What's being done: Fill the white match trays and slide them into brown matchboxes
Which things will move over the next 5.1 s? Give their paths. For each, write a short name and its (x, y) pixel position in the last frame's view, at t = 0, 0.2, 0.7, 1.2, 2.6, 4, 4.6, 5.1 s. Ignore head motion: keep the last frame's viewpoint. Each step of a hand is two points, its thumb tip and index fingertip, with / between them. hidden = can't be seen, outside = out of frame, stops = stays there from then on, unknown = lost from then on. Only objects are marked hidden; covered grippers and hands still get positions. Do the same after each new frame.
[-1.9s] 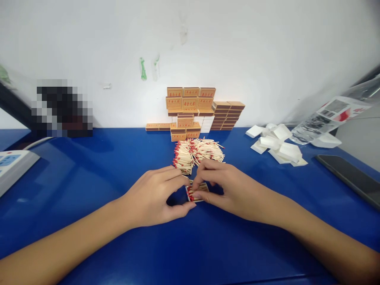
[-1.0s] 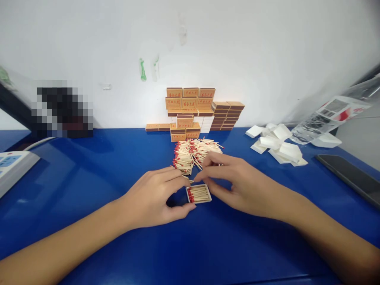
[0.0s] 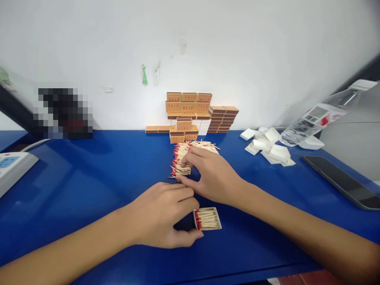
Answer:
white tray filled with matches: (208, 219) (210, 226) (209, 224) (205, 211) (197, 191) (197, 192) (196, 191) (199, 198)
small bunch of red-tipped matches: hidden (181, 175) (180, 177) (184, 183) (196, 190) (196, 191) hidden hidden
left hand: (200, 230)/(195, 215) (201, 237)/(195, 221) (199, 237)/(193, 221) (198, 221)/(191, 210) (191, 200)/(187, 189) (191, 200)/(186, 190) (191, 200)/(185, 192) (193, 208)/(190, 195)
right hand: (179, 175)/(186, 172) (177, 179)/(179, 177) (185, 179)/(187, 181) (192, 180)/(195, 182) (208, 190)/(208, 195) (201, 191)/(205, 195) (204, 196)/(193, 204) (207, 179)/(211, 179)

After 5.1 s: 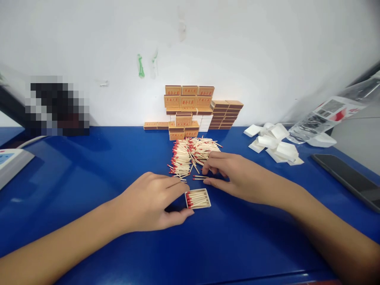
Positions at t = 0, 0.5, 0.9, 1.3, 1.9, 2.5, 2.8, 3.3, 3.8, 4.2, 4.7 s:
white tray filled with matches: (198, 199) (196, 193) (196, 194) (197, 195) (196, 193) stops
left hand: (190, 209)/(188, 195) (189, 202)/(186, 190) (189, 202)/(185, 190) (190, 205)/(187, 192) (188, 201)/(185, 190) stops
right hand: (207, 178)/(211, 179) (202, 182)/(205, 186) (200, 185)/(202, 189) (214, 164)/(217, 169) (212, 168)/(215, 172) (197, 184)/(201, 189) (200, 183)/(202, 186) (206, 193)/(204, 198) (196, 197)/(200, 200) (200, 189)/(201, 193) (199, 188)/(201, 192)

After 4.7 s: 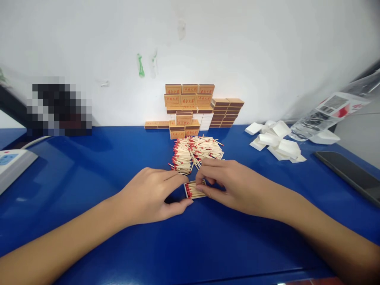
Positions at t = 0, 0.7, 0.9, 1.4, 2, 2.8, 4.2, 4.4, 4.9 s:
white match tray: (269, 139) (269, 139) (269, 139) (269, 139) (269, 139) (277, 125) (195, 171) (205, 163) (272, 130)
left hand: (189, 198)/(186, 187) (189, 198)/(186, 186) (189, 197)/(186, 186) (189, 199)/(189, 185) (188, 198)/(188, 186) (189, 195)/(187, 182) (186, 179)/(191, 162) (186, 179)/(189, 152) (186, 185)/(187, 172)
right hand: (200, 186)/(201, 190) (202, 192)/(208, 196) (201, 192)/(207, 195) (203, 165)/(204, 168) (206, 167)/(209, 172) (274, 128)/(276, 133) (203, 179)/(199, 178) (214, 171)/(210, 173) (258, 136)/(258, 139)

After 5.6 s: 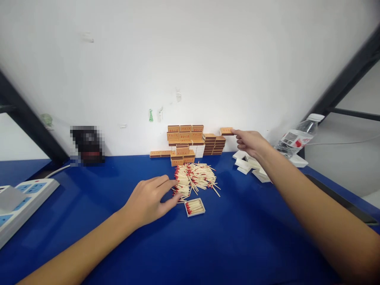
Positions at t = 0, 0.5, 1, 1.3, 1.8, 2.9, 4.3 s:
white tray filled with matches: (195, 207) (195, 207) (201, 198) (204, 184) (205, 183) (203, 180) hidden
brown matchbox sleeve: (227, 131) (187, 184) (185, 183) (186, 183) (186, 183) (188, 182) (167, 152)
left hand: (180, 193)/(180, 185) (185, 193)/(185, 178) (180, 189)/(184, 175) (180, 189)/(183, 174) (182, 190)/(184, 175) (185, 191)/(184, 175) (162, 154)/(161, 149)
right hand: (225, 129)/(234, 135) (194, 182)/(197, 188) (207, 207)/(202, 194) (211, 192)/(205, 179) (210, 188)/(203, 175) (206, 189)/(201, 175) (204, 193)/(200, 197)

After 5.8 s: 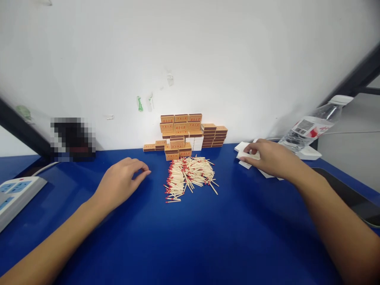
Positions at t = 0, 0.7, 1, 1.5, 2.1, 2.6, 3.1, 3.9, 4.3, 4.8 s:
white match tray: (248, 157) (224, 160) (195, 204) (185, 216) (183, 213) (179, 203) (178, 200) (179, 204) stops
bunch of red-tipped matches: hidden hidden hidden (175, 187) (176, 189) (186, 180) (185, 197) (180, 200) stops
left hand: (149, 172)/(148, 173) (163, 185)/(160, 182) (172, 203)/(166, 194) (183, 236)/(177, 212) (178, 224)/(172, 213) (174, 212)/(176, 198) (173, 207)/(172, 198) (168, 201)/(167, 203) (170, 202)/(168, 206) (172, 201)/(167, 206)
right hand: (240, 156)/(245, 154) (225, 166)/(229, 160) (198, 213)/(199, 203) (174, 194)/(179, 189) (179, 188)/(184, 190) (190, 180)/(194, 181) (185, 198)/(189, 197) (191, 198)/(198, 202) (188, 198)/(193, 201) (186, 198)/(192, 201)

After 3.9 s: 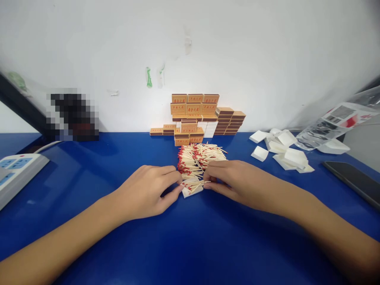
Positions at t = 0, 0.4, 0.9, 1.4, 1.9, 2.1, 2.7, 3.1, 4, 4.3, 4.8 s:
left hand: (180, 186)/(177, 188) (182, 187)/(179, 191) (183, 186)/(178, 192) (182, 176)/(177, 182) (190, 185)/(184, 172) (188, 196)/(181, 181) (187, 193)/(180, 183) (188, 194)/(180, 183) (189, 196)/(182, 184) stops
right hand: (205, 185)/(212, 189) (201, 184)/(207, 188) (200, 184)/(206, 187) (200, 179)/(200, 179) (201, 180)/(202, 183) (201, 182)/(200, 182) (200, 185)/(204, 187) (200, 187)/(206, 191) (205, 194)/(201, 199) (204, 182)/(200, 180) (199, 187)/(200, 191)

